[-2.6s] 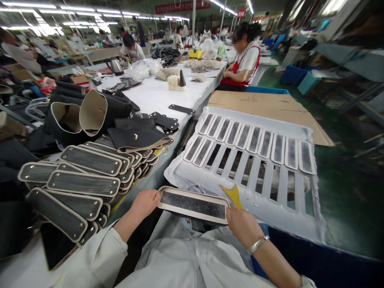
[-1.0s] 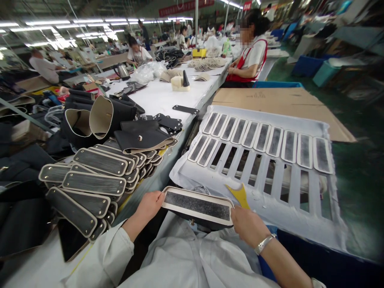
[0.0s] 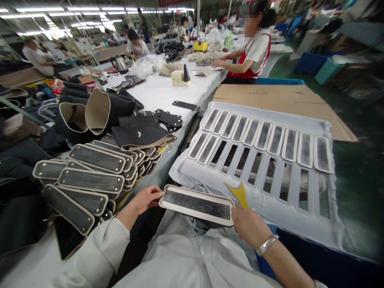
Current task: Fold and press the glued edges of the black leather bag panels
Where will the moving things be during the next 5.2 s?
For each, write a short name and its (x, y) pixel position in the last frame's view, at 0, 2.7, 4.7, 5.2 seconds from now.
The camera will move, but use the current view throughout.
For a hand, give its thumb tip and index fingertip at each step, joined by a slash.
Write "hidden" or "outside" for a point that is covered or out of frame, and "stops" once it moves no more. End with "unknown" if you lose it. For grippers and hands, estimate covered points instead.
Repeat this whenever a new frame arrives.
black leather bag with cream-edged base panel: (197, 207) (189, 205) (187, 203) (194, 206)
left hand: (165, 192)/(159, 194) (218, 222)/(226, 213) (214, 233)/(221, 214) (165, 192)/(159, 195)

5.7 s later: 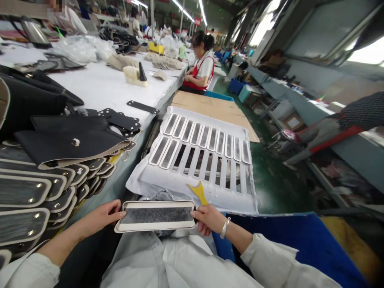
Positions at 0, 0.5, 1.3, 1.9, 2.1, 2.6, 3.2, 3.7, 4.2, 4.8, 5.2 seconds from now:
black leather bag with cream-edged base panel: (157, 216) (164, 222) (164, 226) (162, 227) (161, 225) (161, 221) (162, 225) (158, 222) (156, 224) (155, 219) (155, 220)
left hand: (127, 211)/(120, 212) (175, 212)/(185, 213) (177, 212)/(183, 211) (177, 216)/(183, 209) (178, 216)/(183, 209) (161, 207)/(168, 204) (161, 212)/(169, 210) (142, 207)/(150, 204) (139, 210)/(149, 209) (125, 208)/(135, 204) (126, 207)/(133, 207)

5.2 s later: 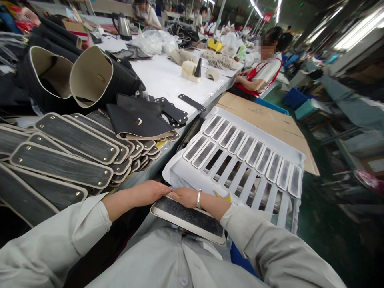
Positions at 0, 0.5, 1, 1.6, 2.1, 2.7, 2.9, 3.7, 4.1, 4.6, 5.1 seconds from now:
black leather bag with cream-edged base panel: (188, 218) (192, 221) (192, 220) (194, 222) (194, 221) (194, 226) (192, 222) stops
left hand: (167, 195)/(171, 197) (171, 203)/(177, 199) (206, 240)/(209, 239) (210, 240)/(211, 242) (208, 237)/(209, 238) (196, 234)/(196, 233) (191, 228)/(189, 231) (169, 220)/(167, 222) (169, 214)/(167, 218) (156, 211)/(157, 211) (154, 211)/(155, 211)
right hand: (168, 195)/(164, 197) (209, 214)/(199, 207) (226, 254)/(224, 247) (224, 249)/(219, 249) (223, 245)/(227, 236) (221, 262)/(213, 243) (212, 258)/(208, 237) (190, 244)/(191, 228) (180, 241)/(182, 220) (165, 231)/(167, 210) (163, 233)/(164, 210)

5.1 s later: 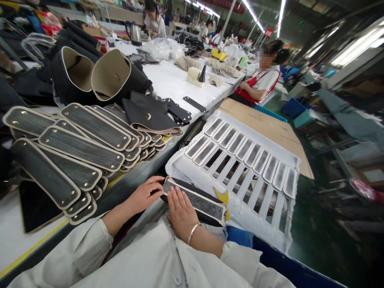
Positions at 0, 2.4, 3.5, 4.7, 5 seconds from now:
yellow plastic scraper: (224, 200) (230, 198) (177, 179) (174, 182) (178, 186)
left hand: (162, 191)/(162, 193) (207, 223)/(212, 195) (156, 173)/(172, 177) (159, 176)/(172, 180) (163, 181)/(169, 181)
right hand: (168, 214)/(170, 194) (229, 205)/(228, 203) (175, 168)/(181, 172) (169, 174)/(174, 174) (172, 176)/(177, 177)

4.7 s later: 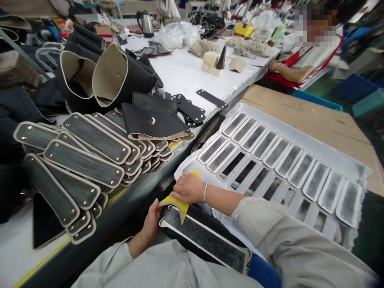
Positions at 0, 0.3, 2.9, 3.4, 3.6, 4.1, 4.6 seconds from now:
black leather bag with cream-edged base panel: (204, 238) (205, 239) hidden (209, 247) (208, 245) (205, 246) (210, 253)
yellow plastic scraper: (179, 201) (184, 206) (281, 247) (255, 262) (255, 262) (251, 268) (253, 277)
right hand: (170, 196)/(179, 192) (174, 198)/(182, 196) (276, 233)/(266, 230) (265, 247)/(261, 256) (261, 246)/(259, 255) (257, 250)/(255, 257) (256, 253)/(254, 261)

